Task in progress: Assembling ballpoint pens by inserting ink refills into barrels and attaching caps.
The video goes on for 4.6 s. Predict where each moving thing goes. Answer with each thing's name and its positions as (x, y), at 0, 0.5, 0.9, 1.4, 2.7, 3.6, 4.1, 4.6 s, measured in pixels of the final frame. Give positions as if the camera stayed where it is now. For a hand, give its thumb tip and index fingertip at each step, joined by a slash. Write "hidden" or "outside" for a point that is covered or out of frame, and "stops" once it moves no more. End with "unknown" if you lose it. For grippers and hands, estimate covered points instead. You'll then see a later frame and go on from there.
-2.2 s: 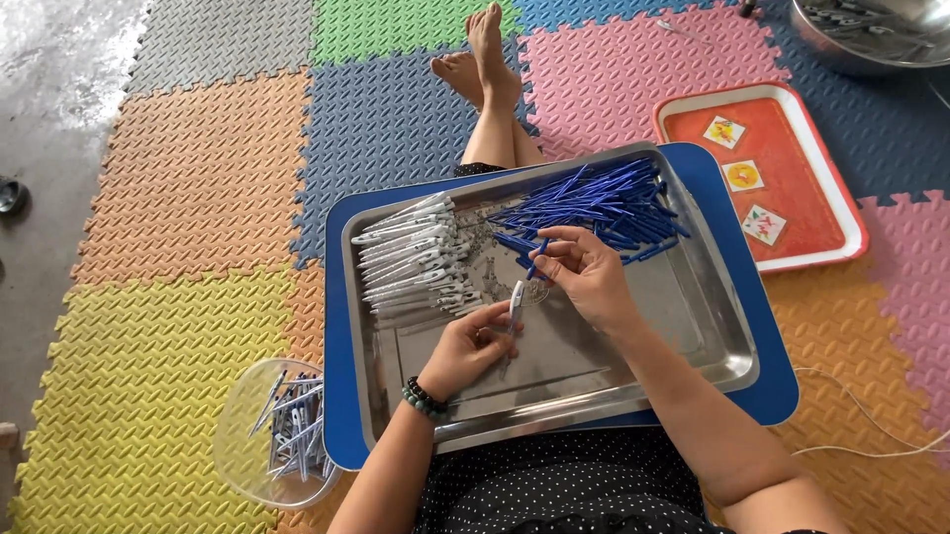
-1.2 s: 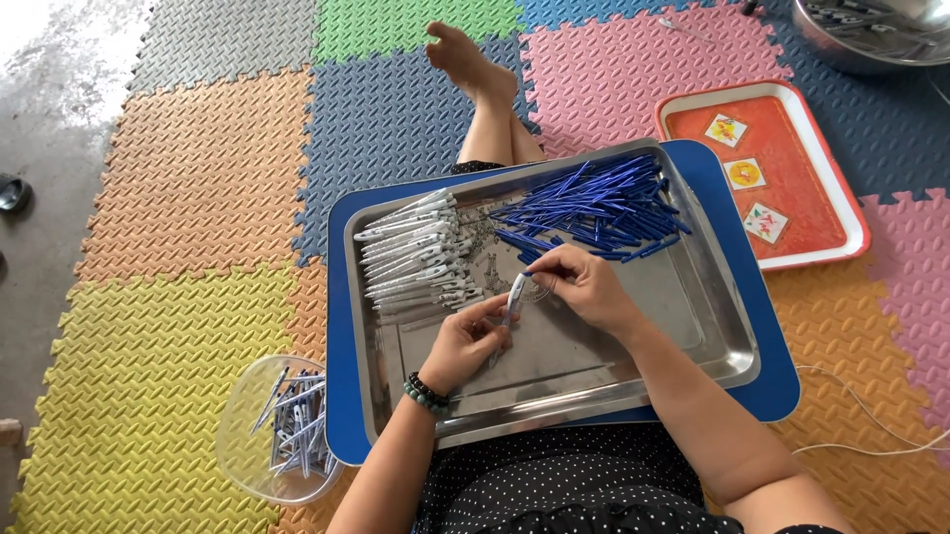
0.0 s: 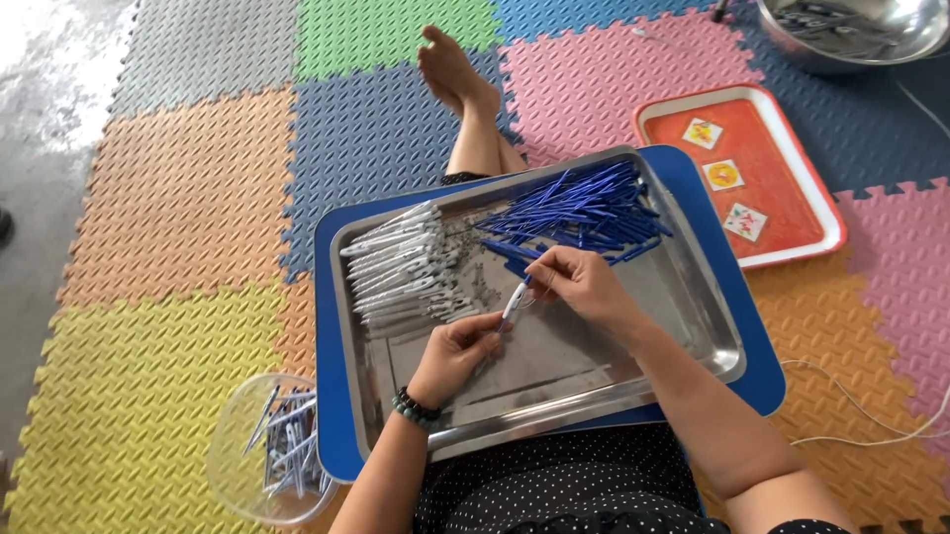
white pen barrel: (511, 309) (512, 310) (509, 310) (261, 324) hidden hidden hidden hidden
white pen barrel: hidden hidden hidden hidden (476, 301) (508, 311) (489, 304) (486, 304)
left hand: (499, 339)/(503, 315) (499, 336)/(503, 318) (500, 339)/(502, 317) (274, 363)/(262, 336) (482, 310)/(485, 288) (506, 331)/(506, 301) (494, 319)/(486, 293) (491, 316)/(488, 295)
right hand: (533, 268)/(532, 278) (529, 278)/(526, 285) (525, 274)/(526, 288) (543, 269)/(536, 261) (522, 286)/(517, 284) (517, 295)/(517, 284) (554, 258)/(553, 253) (563, 243)/(554, 243)

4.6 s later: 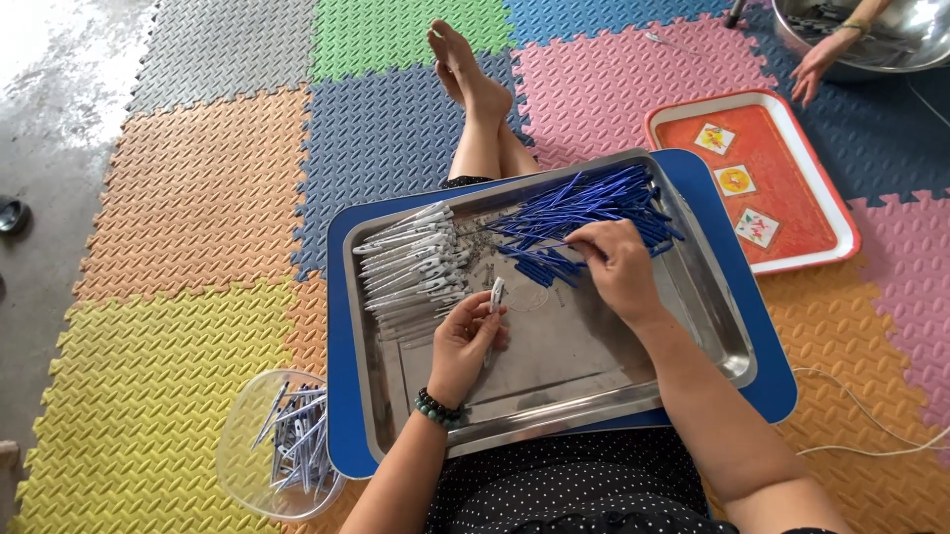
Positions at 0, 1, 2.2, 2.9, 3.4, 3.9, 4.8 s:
white pen barrel: (494, 303) (513, 310) (507, 311) (514, 314) (513, 312) (513, 315) hidden
blue ink refill: (546, 246) (539, 266) hidden hidden hidden hidden hidden
left hand: (498, 315)/(496, 294) (509, 328)/(509, 305) (509, 326)/(507, 306) (513, 332)/(515, 314) (508, 329)/(512, 311) (508, 329)/(513, 314) (260, 464)/(197, 457)
right hand: (572, 243)/(564, 243) (562, 235)/(552, 236) (538, 284)/(535, 242) (529, 267)/(532, 256) (529, 280)/(529, 281) (526, 288)/(526, 293) (567, 277)/(556, 272)

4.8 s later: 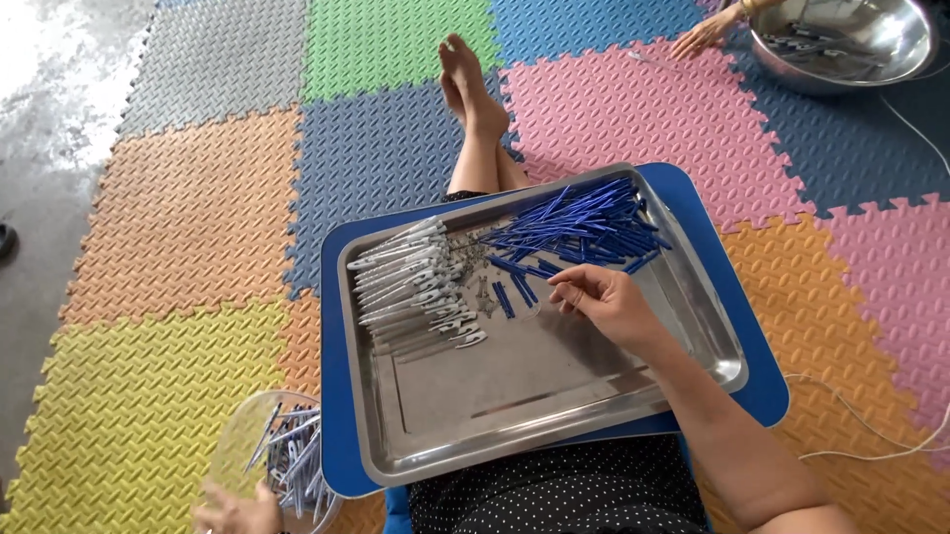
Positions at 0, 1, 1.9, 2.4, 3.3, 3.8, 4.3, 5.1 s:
clear plastic container: (275, 466) (183, 306) (899, 100) (802, 105) (576, 118) (246, 299) (226, 457) (271, 468)
large steel tray: (537, 322) (537, 322) (537, 322) (537, 322) (537, 322) (537, 322) (529, 312) (530, 344)
left hand: (258, 485)/(195, 479) (207, 405)/(149, 391) (442, 266)/(444, 246) (442, 283)/(421, 274) (412, 228)/(420, 200) (256, 447)/(231, 393) (274, 529)/(276, 525) (235, 434)/(188, 436)
right hand: (561, 290)/(551, 285) (518, 300)/(510, 244) (948, 143)/outside unknown

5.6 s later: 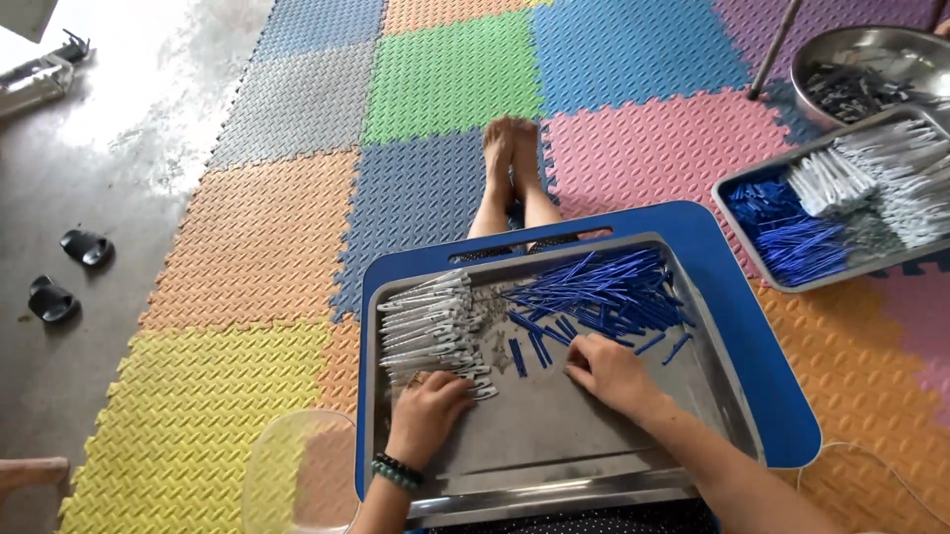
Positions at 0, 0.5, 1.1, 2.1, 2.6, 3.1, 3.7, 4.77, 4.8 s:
white pen barrel: (472, 395) (472, 388) (483, 382) (490, 359) (475, 378) (483, 389) (507, 384) (502, 377) (505, 376)
blue pen cap: hidden hidden hidden hidden hidden (587, 369) (587, 369) (566, 352) (564, 349)
blue ink refill: hidden hidden hidden hidden hidden (521, 328) (540, 339) hidden hidden
left hand: (466, 395)/(468, 382) (471, 392)/(468, 387) (494, 391)/(499, 370) (521, 377)/(525, 354) (502, 372)/(496, 337) (506, 376)/(500, 337) (524, 393)/(528, 357) (515, 383)/(517, 347) (517, 385)/(518, 346)
right hand: (568, 369)/(575, 359) (572, 368)/(577, 368) (574, 353)/(573, 354) (528, 353)/(527, 346) (545, 336)/(548, 329) (562, 321)/(554, 318) (563, 310)/(545, 314) (575, 367)/(567, 353) (571, 363)/(563, 350)

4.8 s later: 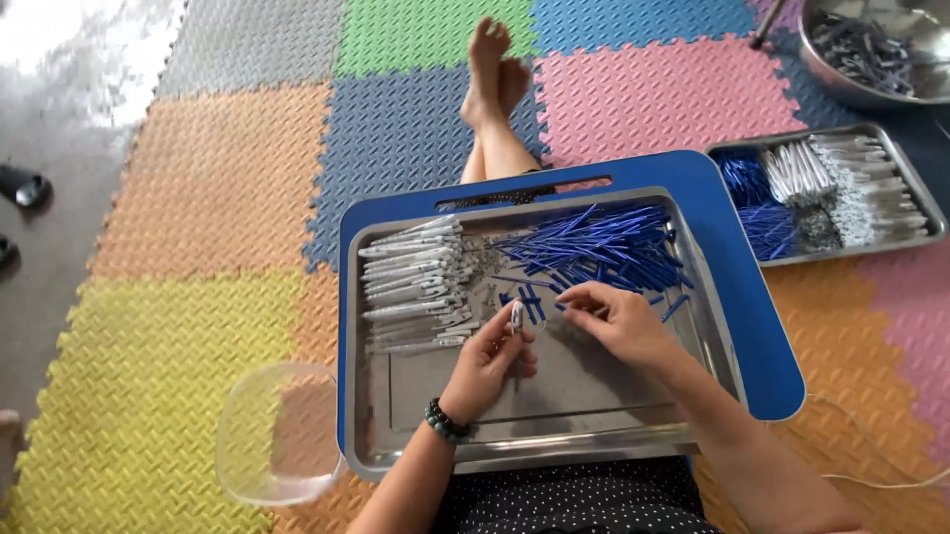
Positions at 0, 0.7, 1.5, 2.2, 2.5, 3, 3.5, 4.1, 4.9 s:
white pen barrel: (517, 326) (541, 342) (540, 355) (537, 355) (538, 355) (538, 354) (538, 354) (254, 387) (311, 418)
blue pen cap: (566, 309) (558, 299) (552, 317) (549, 320) (548, 324) hidden hidden hidden hidden
left hand: (516, 342)/(518, 304) (532, 365)/(537, 318) (535, 371)/(542, 332) (531, 373)/(536, 337) (531, 371)/(536, 339) (531, 367)/(537, 338) (531, 368)/(537, 341) (262, 397)/(257, 390) (436, 352)/(443, 344)
right hand: (571, 322)/(564, 310) (555, 308)/(552, 284) (553, 297)/(551, 301) (550, 304)/(542, 306) (551, 308)/(548, 318) (544, 316)/(546, 329) (545, 319)/(541, 329) (521, 327)/(516, 321) (528, 324)/(523, 318)

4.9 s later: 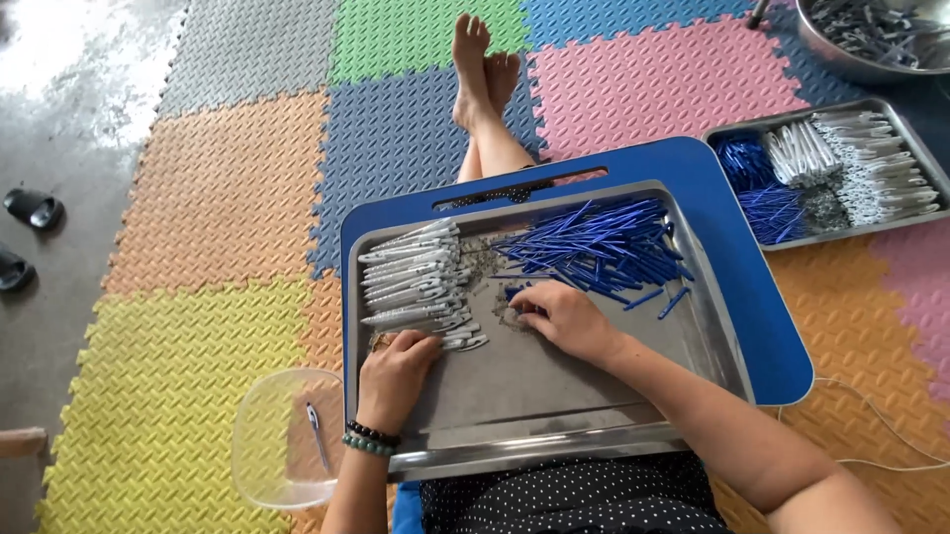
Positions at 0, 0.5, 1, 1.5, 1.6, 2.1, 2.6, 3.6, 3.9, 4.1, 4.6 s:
white pen barrel: (442, 344) (519, 322) (527, 341) (529, 345) (527, 344) (506, 324) (502, 325) (510, 328) (525, 338) (527, 338) (527, 328)
blue ink refill: hidden hidden hidden hidden hidden (544, 269) (531, 286) hidden hidden hidden hidden
left hand: (436, 354)/(442, 346) (512, 333)/(522, 314) (518, 348)/(528, 328) (518, 349)/(528, 328) (517, 347)/(527, 326) (502, 332)/(506, 309) (499, 337)/(504, 312) (506, 338)/(504, 303) (522, 349)/(523, 314) (522, 349)/(525, 316) (517, 345)/(527, 328)
right hand: (524, 321)/(519, 315) (537, 291)/(535, 278) (532, 314)/(529, 303) (529, 321)/(530, 321) (532, 315)/(531, 318) (548, 270)/(548, 267) (565, 269)/(553, 272) (531, 285)/(528, 257) (537, 287)/(535, 259) (537, 290)/(535, 265) (542, 286)/(541, 278)

